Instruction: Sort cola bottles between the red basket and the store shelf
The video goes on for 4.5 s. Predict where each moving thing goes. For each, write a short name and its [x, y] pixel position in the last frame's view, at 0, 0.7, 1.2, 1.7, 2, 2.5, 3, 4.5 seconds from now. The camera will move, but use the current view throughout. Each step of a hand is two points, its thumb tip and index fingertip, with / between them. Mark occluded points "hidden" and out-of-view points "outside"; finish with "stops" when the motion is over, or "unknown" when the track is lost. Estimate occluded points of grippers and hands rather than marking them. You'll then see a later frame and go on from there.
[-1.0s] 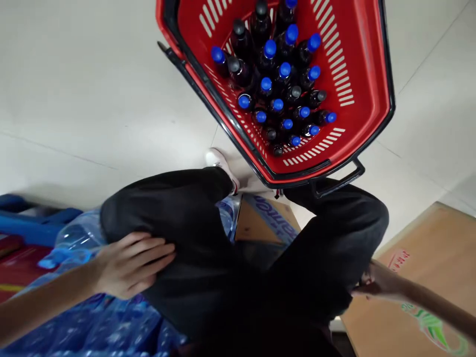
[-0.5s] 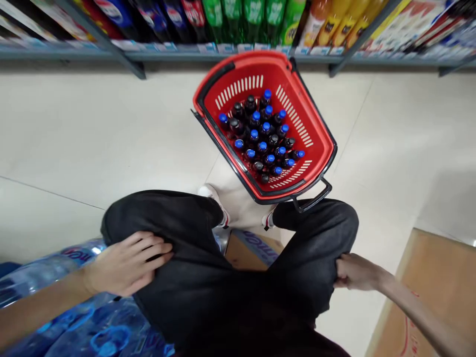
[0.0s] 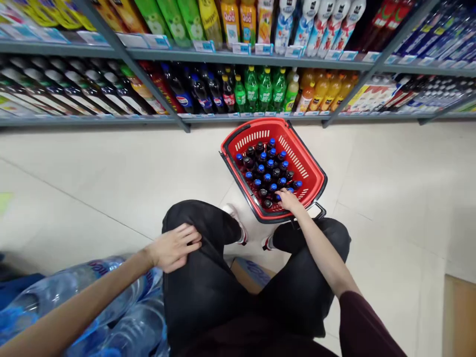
Pepsi bottle with blue and yellow label: [277, 197] [279, 194] [308, 195] [328, 294] [319, 321] outside outside [350, 348]
left hand: [184, 258]/[199, 252] [185, 253]/[198, 246] [232, 234]/[236, 220] [300, 267]/[282, 233] [299, 312]/[268, 240] unknown
right hand: [279, 203]/[275, 194] [278, 195]/[281, 193] [315, 182]/[322, 181] unknown

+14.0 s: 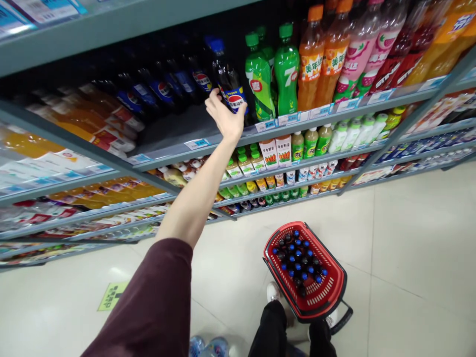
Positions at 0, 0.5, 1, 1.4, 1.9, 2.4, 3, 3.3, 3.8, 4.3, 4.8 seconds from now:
Pepsi bottle with blue and yellow label: [229, 85] hidden hidden hidden hidden hidden [240, 96] stops
Pepsi bottle with plain blue label: hidden hidden [322, 279] [322, 279] [322, 279] [322, 279] [322, 279] [322, 279] [322, 279] [322, 279] [321, 291]
red shopping basket: [304, 271] [304, 271] [304, 271] [304, 271] [304, 271] [304, 271] [302, 268] [304, 267] [310, 276] [314, 288] [314, 288]
left hand: [244, 108]/[227, 97] outside unknown

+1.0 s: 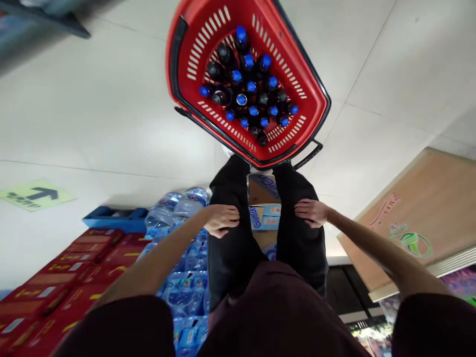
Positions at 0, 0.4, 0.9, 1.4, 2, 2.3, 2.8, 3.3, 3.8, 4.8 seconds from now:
Pepsi bottle with plain blue label: [281, 120] [281, 120] [281, 120] [281, 120] [281, 120] [281, 120] [281, 120] [281, 120] [277, 140] [273, 228]
red shopping basket: [247, 84] [247, 84] [247, 84] [247, 84] [240, 99] [247, 103] [260, 124] [267, 146] stops
right hand: [305, 223]/[294, 219] [324, 207]/[313, 201] [324, 191]/[315, 185] [319, 186]/[311, 181] [315, 182]/[308, 176] [318, 182]/[309, 176] [320, 181]/[311, 174] [321, 181]/[312, 173] [320, 179]/[312, 171] [271, 252]/[290, 225]

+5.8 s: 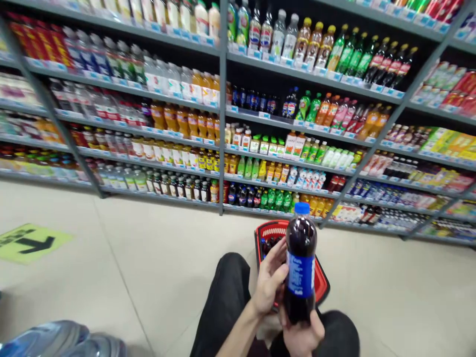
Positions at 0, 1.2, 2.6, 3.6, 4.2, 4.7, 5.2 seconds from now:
Pepsi bottle with plain blue label: [300, 266] [320, 253] [324, 252] [324, 252] [315, 252] [306, 260] [299, 262]
left hand: [285, 265]/[287, 239] [304, 269]/[296, 237] [298, 267]/[294, 244] [300, 267]/[295, 242] [306, 275]/[303, 248] [311, 286]/[309, 254] [315, 293]/[300, 244]
right hand: [316, 302]/[294, 294] [323, 289]/[298, 310] [325, 298]/[294, 291] [288, 297]/[310, 279] [297, 303]/[314, 284] [302, 307]/[317, 289] [295, 306]/[318, 290]

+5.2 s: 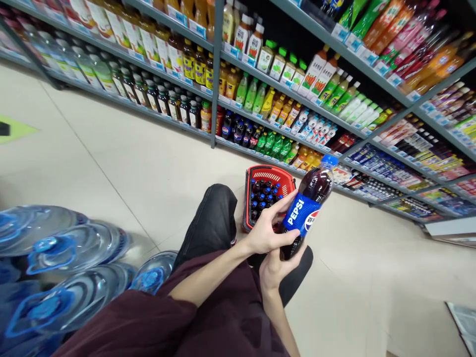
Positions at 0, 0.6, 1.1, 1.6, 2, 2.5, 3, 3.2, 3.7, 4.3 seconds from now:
Pepsi bottle with plain blue label: [306, 207] [301, 206] [283, 207] [279, 209] [282, 211] [286, 210] [288, 210] [283, 209] [259, 200] [269, 209]
left hand: [301, 236]/[297, 190] [302, 233]/[298, 190] [269, 197]/[300, 207] [267, 196]/[300, 206] [268, 197]/[298, 211] [279, 209]/[295, 208] [293, 230]/[289, 206] [293, 230]/[287, 206] [277, 207]/[268, 200] [273, 213]/[271, 202]
right hand: [275, 240]/[298, 231] [276, 236]/[304, 233] [277, 253]/[277, 255] [265, 275]/[249, 269] unknown

